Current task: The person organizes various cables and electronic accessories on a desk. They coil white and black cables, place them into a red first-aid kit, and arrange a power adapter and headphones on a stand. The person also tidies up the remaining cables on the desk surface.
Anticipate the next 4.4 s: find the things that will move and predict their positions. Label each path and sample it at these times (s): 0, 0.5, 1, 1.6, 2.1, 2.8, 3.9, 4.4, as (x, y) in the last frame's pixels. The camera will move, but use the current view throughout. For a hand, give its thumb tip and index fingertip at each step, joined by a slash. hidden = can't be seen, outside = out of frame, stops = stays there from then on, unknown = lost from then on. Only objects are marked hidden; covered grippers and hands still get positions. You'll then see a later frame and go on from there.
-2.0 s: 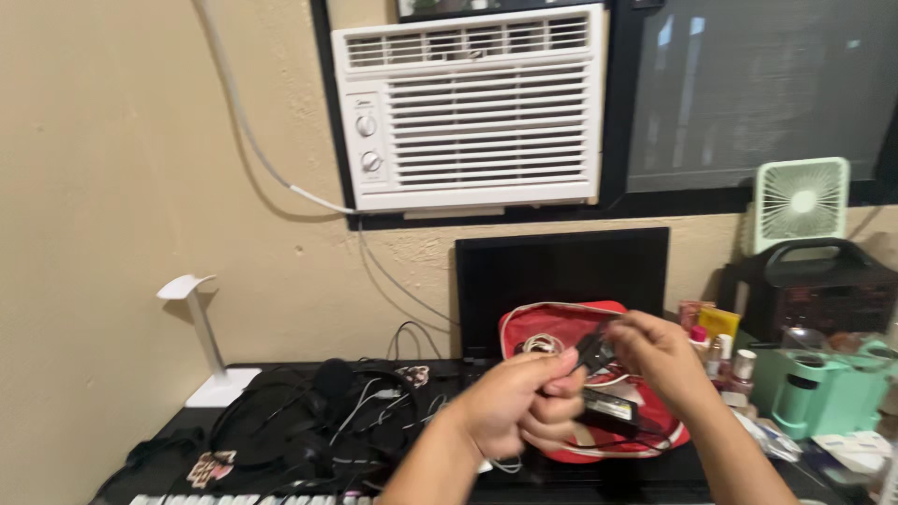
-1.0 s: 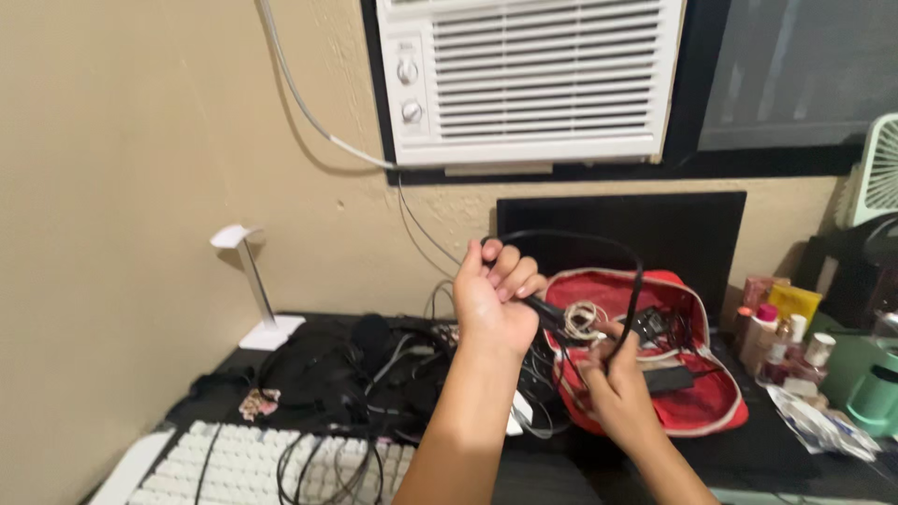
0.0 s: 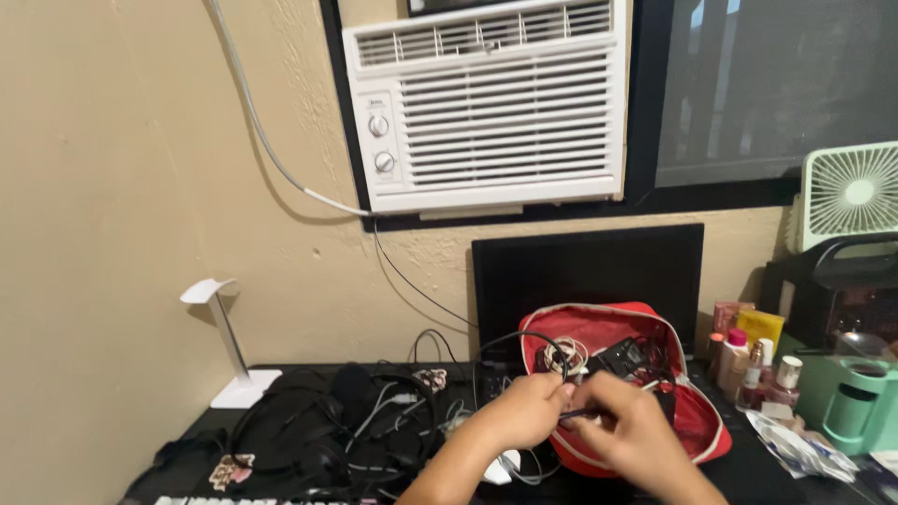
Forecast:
black power adapter with cord: (617, 400) (599, 403) (593, 392) (593, 396) (588, 400) (583, 402) (587, 402) (602, 398)
left hand: (577, 379)/(570, 400) (568, 365)/(574, 393) (571, 353)/(578, 372) (532, 344)/(547, 367) (534, 353)/(552, 377) (559, 378)/(561, 390) (504, 359)/(508, 370) (462, 348)/(466, 356)
right hand: (573, 423)/(578, 403) (627, 393)/(589, 344) (626, 388)/(599, 346) (618, 385)/(605, 381) (610, 371)/(598, 381) (596, 381)/(586, 389) (599, 379)/(585, 371) (624, 435)/(628, 391)

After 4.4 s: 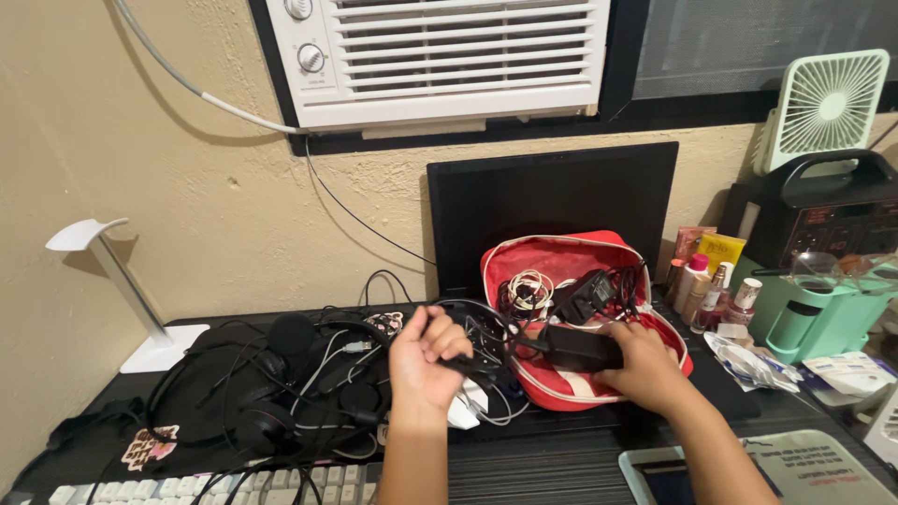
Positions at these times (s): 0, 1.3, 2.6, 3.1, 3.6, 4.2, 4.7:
black power adapter with cord: (578, 348) (505, 427) (558, 377) (539, 372) (583, 354) (641, 336) (613, 342)
left hand: (421, 305)/(427, 315) (526, 334)/(533, 332) (580, 372)/(578, 340) (532, 325)/(551, 325) (579, 299)/(560, 280) (540, 278)/(537, 274) (613, 278)/(599, 243)
right hand: (597, 383)/(601, 336) (543, 462)/(509, 425) (579, 312)/(608, 279) (537, 370)/(562, 288) (569, 352)/(590, 282) (642, 331)/(623, 289) (608, 351)/(592, 310)

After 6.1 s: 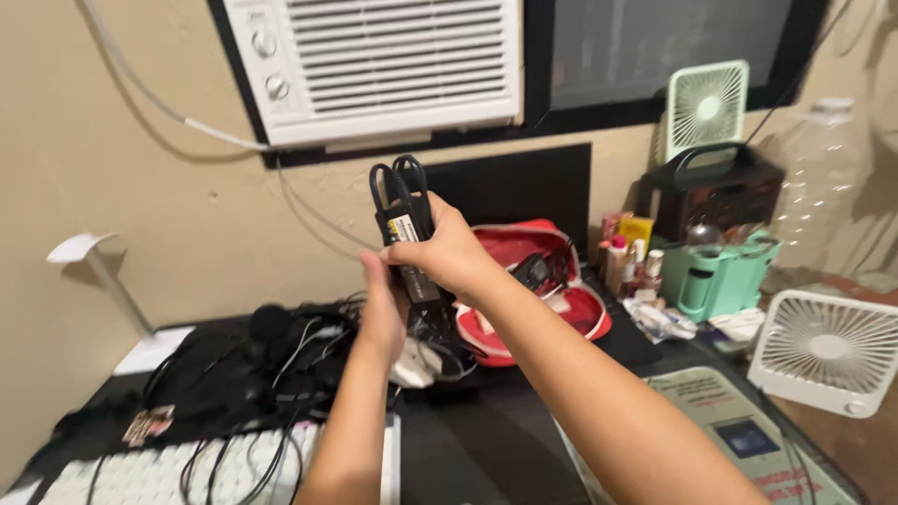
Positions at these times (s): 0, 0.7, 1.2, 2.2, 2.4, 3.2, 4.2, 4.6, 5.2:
black power adapter with cord: (408, 245) (568, 139) (472, 301) (430, 352) (438, 421) (476, 290) (477, 313) (492, 291) (564, 264)
left hand: (364, 254)/(409, 238) (405, 270)/(399, 283) (437, 265)/(435, 278) (344, 185)/(357, 176) (407, 213)/(415, 227) (377, 294)/(379, 299) (456, 252)/(456, 255) (432, 295)/(436, 317) (256, 241)/(256, 243)
right hand: (387, 254)/(393, 216) (527, 157)/(530, 102) (451, 312)/(453, 259) (418, 389)/(401, 346) (451, 463)/(411, 419) (452, 306)/(453, 270) (458, 299)/(455, 282) (471, 276)/(467, 251) (538, 262)/(547, 220)

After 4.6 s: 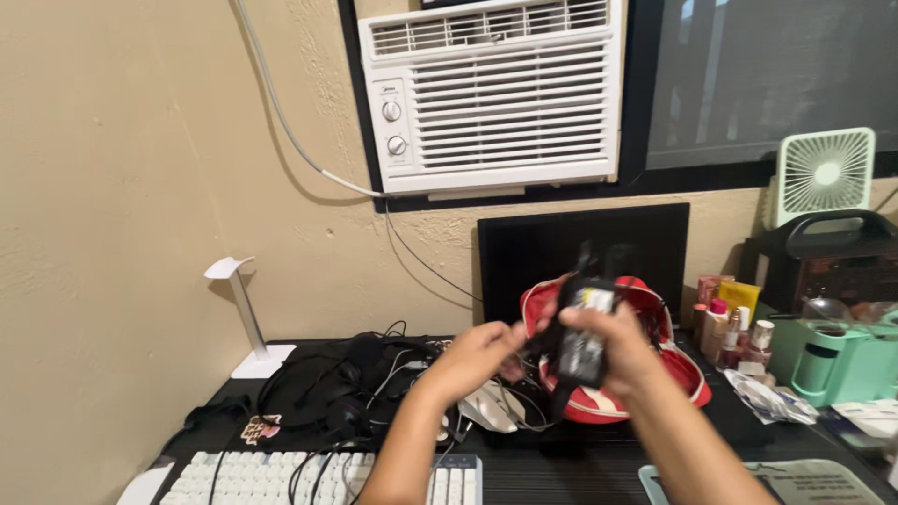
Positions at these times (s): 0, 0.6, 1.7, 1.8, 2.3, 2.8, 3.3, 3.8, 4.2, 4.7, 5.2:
black power adapter with cord: (584, 331) (657, 313) (444, 352) (442, 342) (463, 301) (532, 317) (568, 326) (681, 271) (524, 328) (493, 350) (500, 357)
left hand: (523, 328)/(522, 350) (363, 262)/(361, 264) (174, 304)/(154, 294) (178, 274)/(166, 266) (375, 216)/(367, 235) (485, 222)/(481, 245) (563, 252)/(570, 250) (430, 352)/(431, 364) (457, 288)/(455, 311) (461, 257)/(474, 268) (482, 278)/(487, 280)
right hand: (566, 315)/(562, 290) (633, 308)/(642, 267) (415, 362)/(424, 325) (415, 343)/(426, 307) (441, 292)/(449, 264) (509, 308)/(507, 262) (555, 309)/(543, 293) (678, 244)/(668, 216) (504, 332)/(498, 284) (471, 344)/(469, 302) (484, 335)/(478, 324)

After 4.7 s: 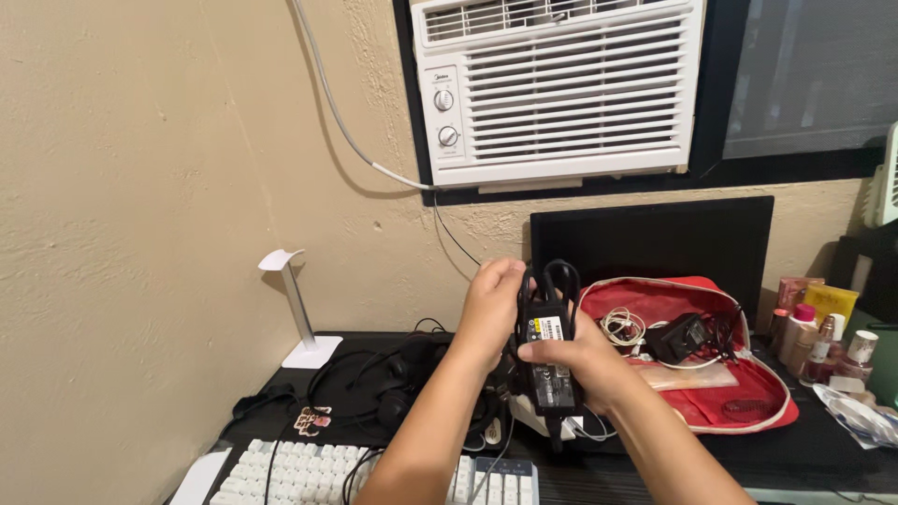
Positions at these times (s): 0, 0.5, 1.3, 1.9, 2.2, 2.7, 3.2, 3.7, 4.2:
black power adapter with cord: (547, 358) (554, 365) (672, 348) (614, 345) (677, 287) (617, 318) hidden hidden hidden
red first-aid pouch: (679, 355) (679, 355) (679, 355) (679, 355) (679, 355) (657, 338) (658, 326) stops
left hand: (516, 259)/(528, 271) (536, 281)/(540, 284) (512, 343)/(497, 353) (578, 269)/(584, 276) (663, 237)/(650, 253) (633, 399)/(640, 384) (616, 324)/(607, 311) (614, 319)/(602, 315) (607, 316)/(596, 318)
right hand: (526, 351)/(523, 307) (538, 342)/(531, 329) (648, 340)/(640, 295) (597, 331)/(594, 312) (667, 287)/(671, 247) (636, 340)/(611, 300) (623, 304)/(626, 315) (669, 344)/(679, 297) (673, 351)/(666, 310)

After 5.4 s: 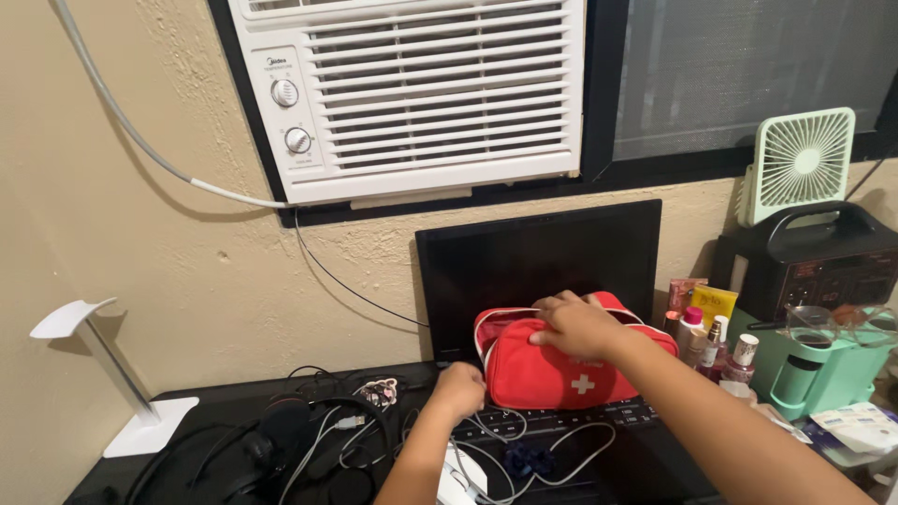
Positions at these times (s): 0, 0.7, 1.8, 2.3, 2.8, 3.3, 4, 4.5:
red first-aid pouch: (570, 356) (574, 356) (573, 357) (579, 355) (562, 370) (587, 392) (577, 380) (581, 387)
left hand: (479, 384)/(483, 388) (505, 389)/(508, 392) (466, 377)/(468, 364) (483, 373)/(478, 373) (481, 392)/(469, 374) (575, 389)/(565, 380) (514, 363)/(508, 340) (283, 422)/(281, 406)
right hand: (533, 343)/(536, 317) (559, 325)/(552, 316) (472, 368)/(468, 360) (486, 338)/(488, 339) (548, 323)/(561, 303) (621, 439)/(590, 409) (624, 377)/(632, 346) (511, 414)/(495, 380)

